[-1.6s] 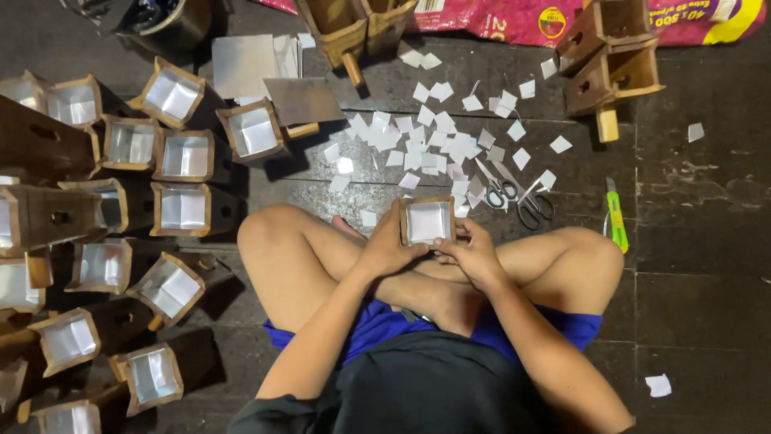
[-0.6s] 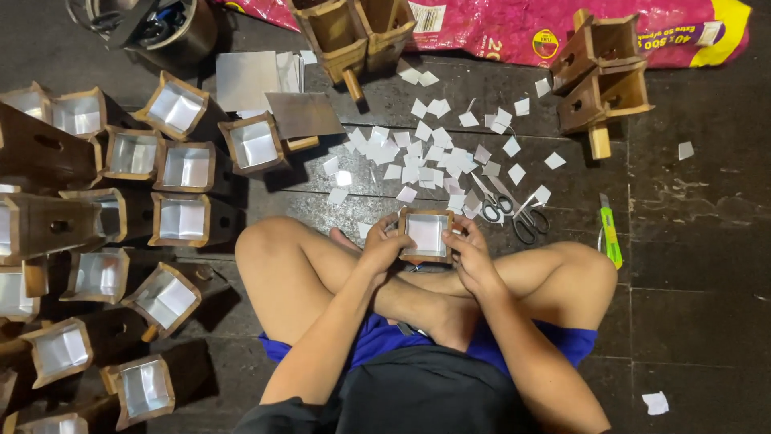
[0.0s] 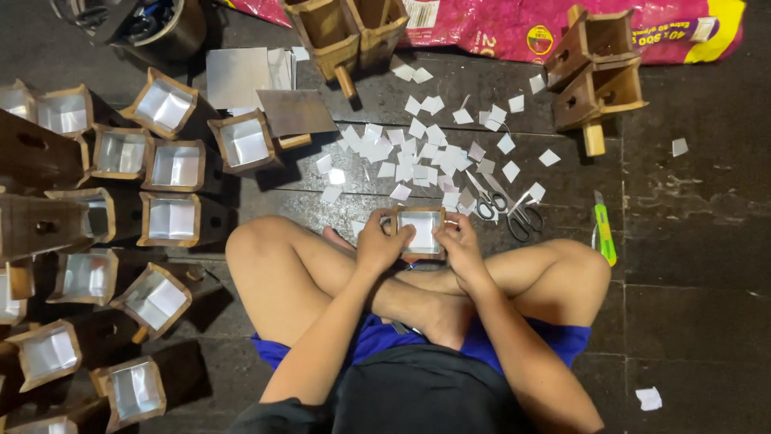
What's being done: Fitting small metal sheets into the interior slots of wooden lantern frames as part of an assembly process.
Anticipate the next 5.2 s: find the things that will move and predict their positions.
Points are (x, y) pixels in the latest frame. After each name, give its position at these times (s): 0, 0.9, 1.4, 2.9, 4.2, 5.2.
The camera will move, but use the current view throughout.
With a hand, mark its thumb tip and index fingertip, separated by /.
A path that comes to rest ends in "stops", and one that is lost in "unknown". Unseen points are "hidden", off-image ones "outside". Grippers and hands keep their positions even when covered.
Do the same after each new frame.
left hand: (411, 229)/(392, 214) (399, 229)/(388, 222) (397, 227)/(391, 220) (396, 239)/(380, 207) (408, 228)/(398, 203) (399, 234)/(393, 206)
right hand: (434, 229)/(442, 216) (421, 248)/(439, 218) (428, 247)/(438, 217) (433, 252)/(436, 227) (415, 213)/(419, 206) (438, 232)/(448, 222)

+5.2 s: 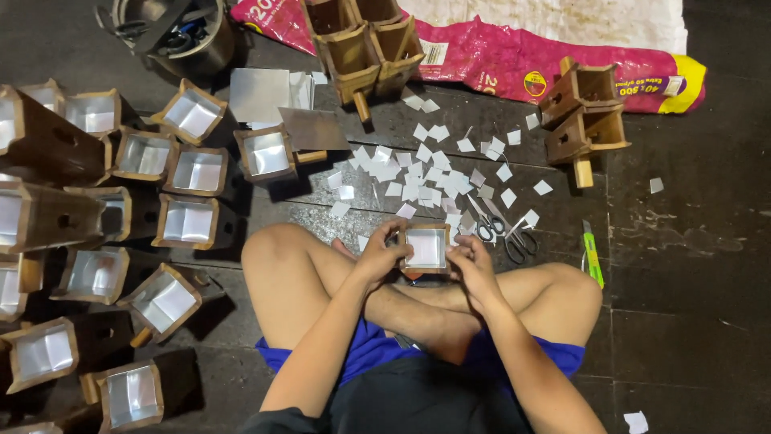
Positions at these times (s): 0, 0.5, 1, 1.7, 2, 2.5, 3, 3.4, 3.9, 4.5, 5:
wooden lantern frame with metal lining: (425, 247) (425, 253) (428, 252) (431, 248) (431, 247) (431, 253) (428, 253) (431, 245) (450, 250) (475, 245) (494, 247)
left hand: (412, 247)/(405, 223) (408, 253)/(409, 225) (418, 244)/(403, 221) (416, 261)/(415, 253) (419, 261)/(412, 262) (417, 285)/(420, 258) (416, 253)/(390, 237) (415, 256)/(398, 223) (428, 276)/(410, 221) (440, 315)/(419, 246) (445, 322)/(428, 265)
right hand: (448, 248)/(455, 240) (437, 267)/(442, 251) (439, 267)/(447, 253) (434, 276)/(434, 267) (432, 273)/(439, 268) (439, 285)/(441, 260) (451, 252)/(460, 237) (443, 250)/(455, 226) (469, 272)/(492, 230) (478, 318)/(529, 256) (490, 327)/(554, 267)

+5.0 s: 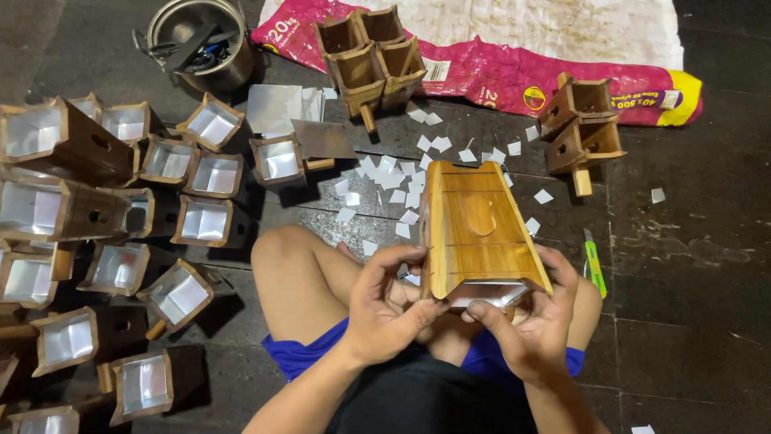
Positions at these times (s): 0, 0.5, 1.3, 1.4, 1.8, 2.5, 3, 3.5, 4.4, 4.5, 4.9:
wooden lantern frame with metal lining: (479, 235) (479, 238) (487, 236) (486, 233) (480, 258) (462, 269) (468, 269) (466, 267) (425, 199) (433, 194) (432, 198)
left hand: (433, 305)/(417, 250) (438, 303)/(417, 244) (456, 304)/(425, 244) (456, 301)/(423, 241) (440, 276)/(421, 227) (441, 283)/(418, 221) (418, 252)/(412, 218) (428, 244)/(415, 212) (406, 190)/(398, 187) (414, 188)/(405, 186) (414, 192)/(406, 190)
right hand: (478, 314)/(536, 254) (501, 321)/(543, 244) (501, 312)/(546, 253) (500, 309)/(544, 251) (549, 293)/(525, 236) (493, 328)/(519, 271) (457, 344)/(503, 286) (466, 335)/(512, 276) (444, 200)/(452, 191) stops

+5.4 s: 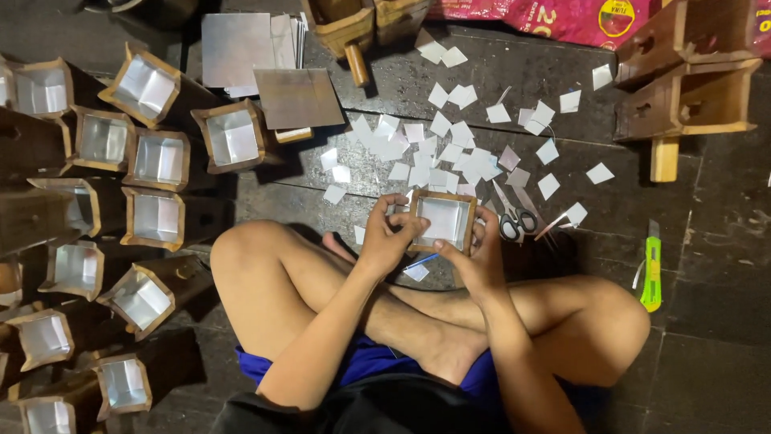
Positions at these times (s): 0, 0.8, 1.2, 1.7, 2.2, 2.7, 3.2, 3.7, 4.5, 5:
left hand: (423, 220)/(406, 201) (406, 150)/(397, 163) (426, 244)/(408, 205) (424, 205)/(424, 194) (423, 225)/(420, 196) (425, 221)/(421, 198) (421, 226)/(418, 200) (417, 222)/(412, 199) (423, 225)/(422, 192) (430, 226)/(417, 195)
right hand: (435, 243)/(473, 208) (438, 241)/(474, 209) (446, 246)/(470, 214) (447, 244)/(472, 210) (442, 225)/(464, 186) (436, 208)/(443, 208) (444, 215)/(439, 209) (449, 225)/(458, 190) (431, 243)/(484, 176) (469, 227)/(481, 204)

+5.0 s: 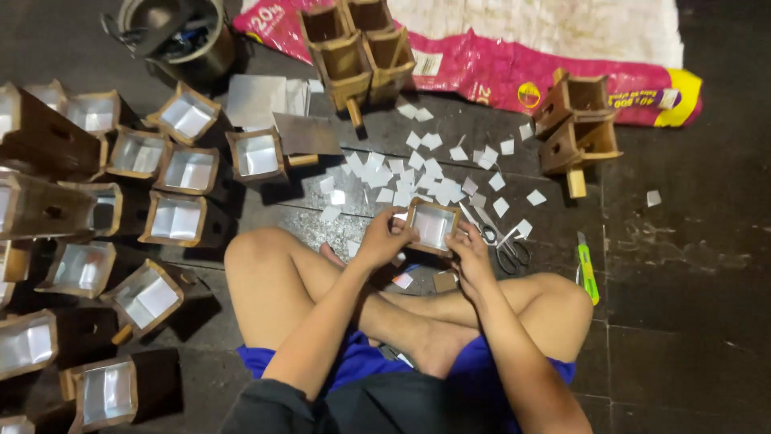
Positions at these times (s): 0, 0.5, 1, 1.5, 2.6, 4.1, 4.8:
wooden lantern frame with metal lining: (431, 227) (457, 279) (463, 359) (512, 353) (417, 242) (329, 211) (216, 261)
left hand: (419, 233)/(406, 215) (412, 289)/(402, 242) (407, 333)/(413, 312) (403, 413)/(428, 359) (387, 240)/(388, 212) (283, 305)/(260, 273) (195, 282)/(159, 204)
right hand: (448, 237)/(455, 222) (497, 301)/(515, 254) (529, 398)/(559, 362) (606, 358)/(589, 331) (451, 245)/(456, 237) (357, 247)/(349, 150) (311, 257)/(315, 153)

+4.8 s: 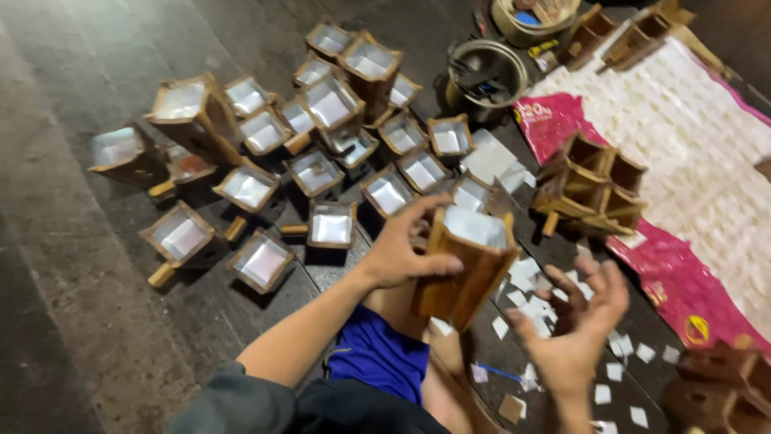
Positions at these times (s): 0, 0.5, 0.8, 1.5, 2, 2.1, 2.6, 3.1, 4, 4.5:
wooden lantern frame with metal lining: (465, 265) (504, 264) (529, 265) (521, 342) (524, 354) (519, 352) (508, 358) (561, 361) (482, 337) (505, 323)
blue pen: (498, 371) (498, 371) (498, 371) (498, 371) (498, 371) (498, 371) (498, 371) hidden hidden (615, 388)
left hand: (454, 269)/(453, 199) (493, 282)/(480, 206) (513, 305)/(510, 208) (495, 368)/(541, 309) (522, 333)/(515, 323) (517, 333)/(511, 322) (504, 339)/(499, 322) (537, 414)/(527, 320) (476, 284)/(509, 284) (482, 284)/(522, 285)
right hand: (511, 316)/(605, 265) (521, 348)/(518, 334) (533, 361)/(539, 353) (546, 350)/(544, 338) (538, 368)/(542, 363) (534, 366)/(541, 362) (527, 373)/(532, 370) (537, 393)/(573, 399) (479, 392)/(492, 379) (594, 385)/(619, 382)

